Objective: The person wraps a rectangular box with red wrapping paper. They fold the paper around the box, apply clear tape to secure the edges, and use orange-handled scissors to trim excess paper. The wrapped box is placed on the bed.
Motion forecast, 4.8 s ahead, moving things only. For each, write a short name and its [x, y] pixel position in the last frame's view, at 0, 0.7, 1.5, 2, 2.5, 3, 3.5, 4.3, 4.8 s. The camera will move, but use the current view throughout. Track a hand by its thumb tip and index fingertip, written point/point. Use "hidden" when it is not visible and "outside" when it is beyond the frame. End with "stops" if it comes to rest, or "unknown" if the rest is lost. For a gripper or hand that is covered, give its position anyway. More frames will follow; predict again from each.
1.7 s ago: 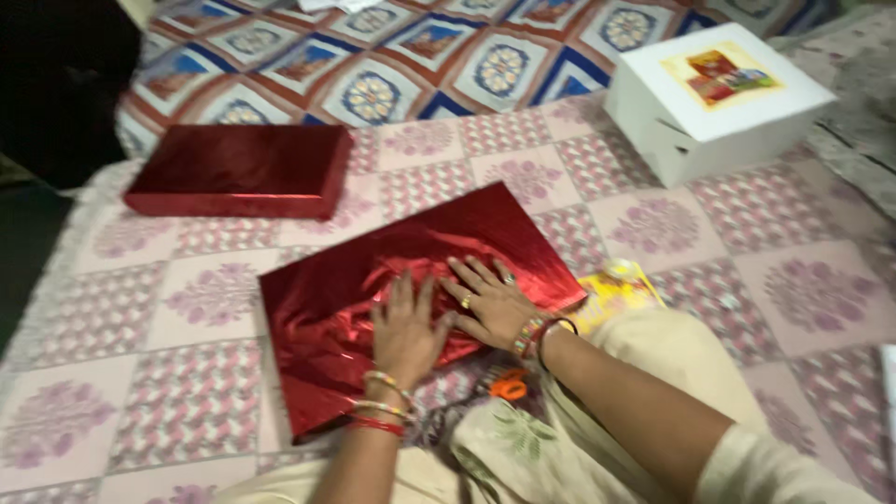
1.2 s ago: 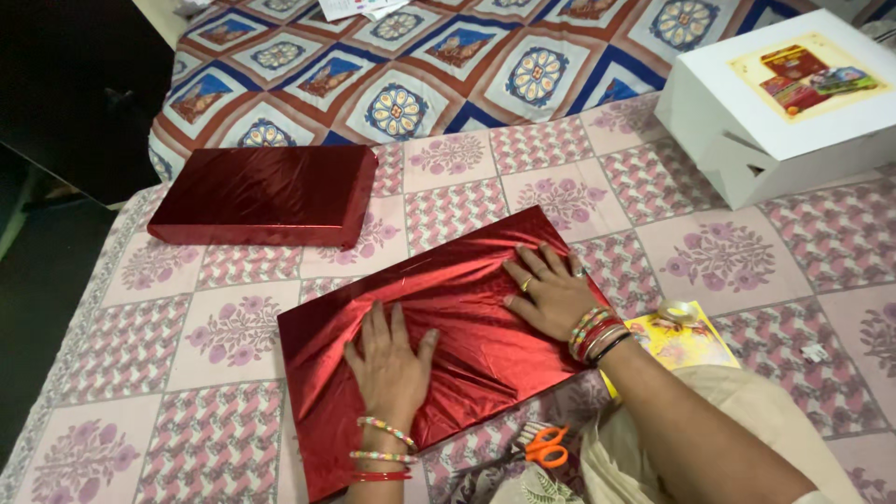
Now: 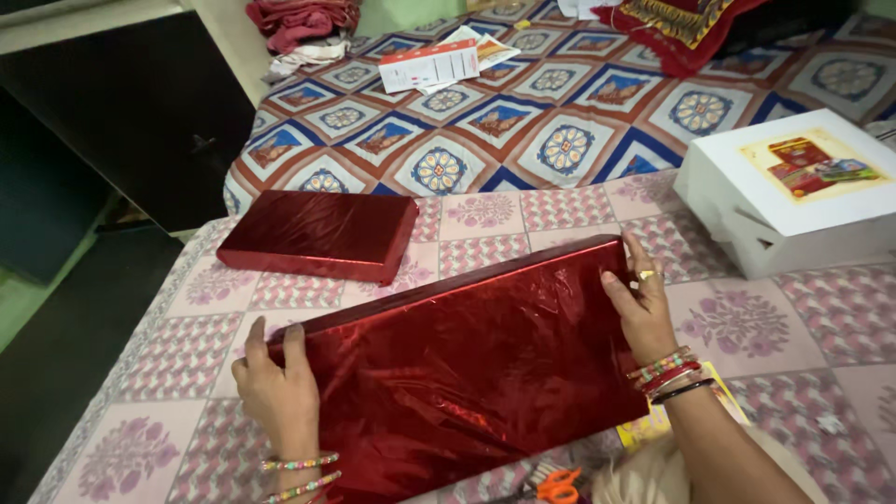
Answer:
large purple box wrapped in red foil: [462, 371] [460, 472] [469, 482] [460, 488] [456, 500] outside [471, 503] outside outside
left hand: [297, 332]/[260, 329] [280, 464]/[241, 442] [406, 477]/[368, 420] [394, 458]/[354, 409] outside/[352, 455] outside/[258, 475] [444, 473]/[410, 445] outside outside
right hand: [607, 280]/[626, 237] [497, 422]/[496, 357] [505, 461]/[496, 392] [514, 457]/[503, 393] [529, 471]/[523, 398] [565, 445]/[562, 372] [485, 454]/[495, 412] outside/[514, 473] outside

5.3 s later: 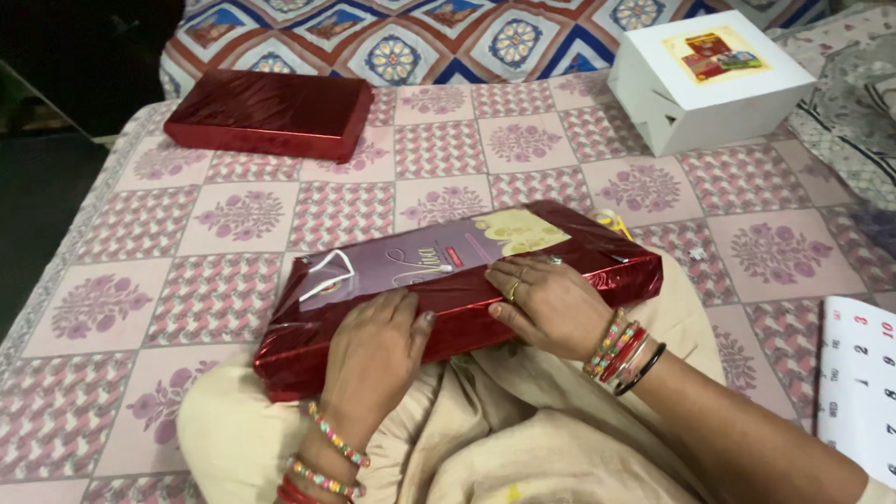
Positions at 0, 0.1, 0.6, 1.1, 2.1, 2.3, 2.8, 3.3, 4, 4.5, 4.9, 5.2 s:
large purple box wrapped in red foil: [455, 287] [452, 290] [453, 278] [455, 278] [455, 278] [457, 276] [437, 259] [430, 264] stops
left hand: [428, 319]/[412, 303] [427, 310]/[411, 299] [424, 295]/[410, 298] [442, 272]/[446, 272] [430, 258]/[441, 258] [434, 265]/[440, 270] [434, 274]/[435, 261] [434, 274]/[436, 253] [447, 269]/[445, 252] [449, 270]/[445, 246] [449, 271]/[447, 247] [463, 252]/[469, 236]
right hand: [493, 311]/[494, 274] [491, 305]/[492, 270] [484, 290]/[486, 272] [482, 288]/[479, 263] [480, 277]/[470, 265] [479, 278]/[465, 264] [470, 276]/[461, 253] [470, 284]/[456, 253] [474, 265]/[463, 235] [515, 257]/[502, 237] [505, 260]/[494, 237] [505, 259]/[495, 233]

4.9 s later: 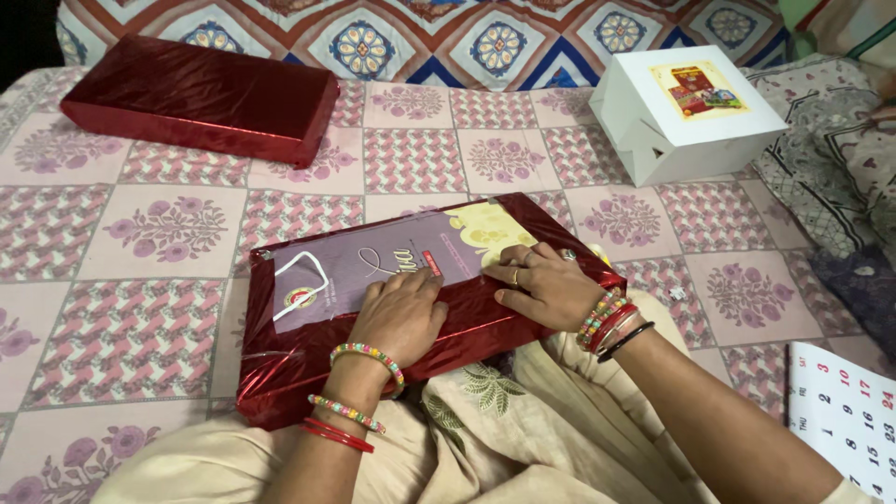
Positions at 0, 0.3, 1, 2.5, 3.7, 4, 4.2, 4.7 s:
large purple box wrapped in red foil: [417, 291] [417, 291] [411, 290] [423, 282] [452, 283] [453, 283] [453, 281] [454, 274]
left hand: [441, 306]/[437, 278] [459, 288]/[464, 269] [499, 308]/[480, 273] [513, 307]/[491, 272] [333, 325]/[352, 312] [332, 326]/[354, 307] [333, 320]/[352, 295] [281, 291]/[278, 305]
right hand: [501, 298]/[488, 270] [500, 296]/[488, 266] [542, 268]/[522, 254] [559, 261]/[543, 247] [408, 360]/[392, 313] [414, 378]/[390, 313] [420, 382]/[388, 311] [439, 380]/[385, 310]

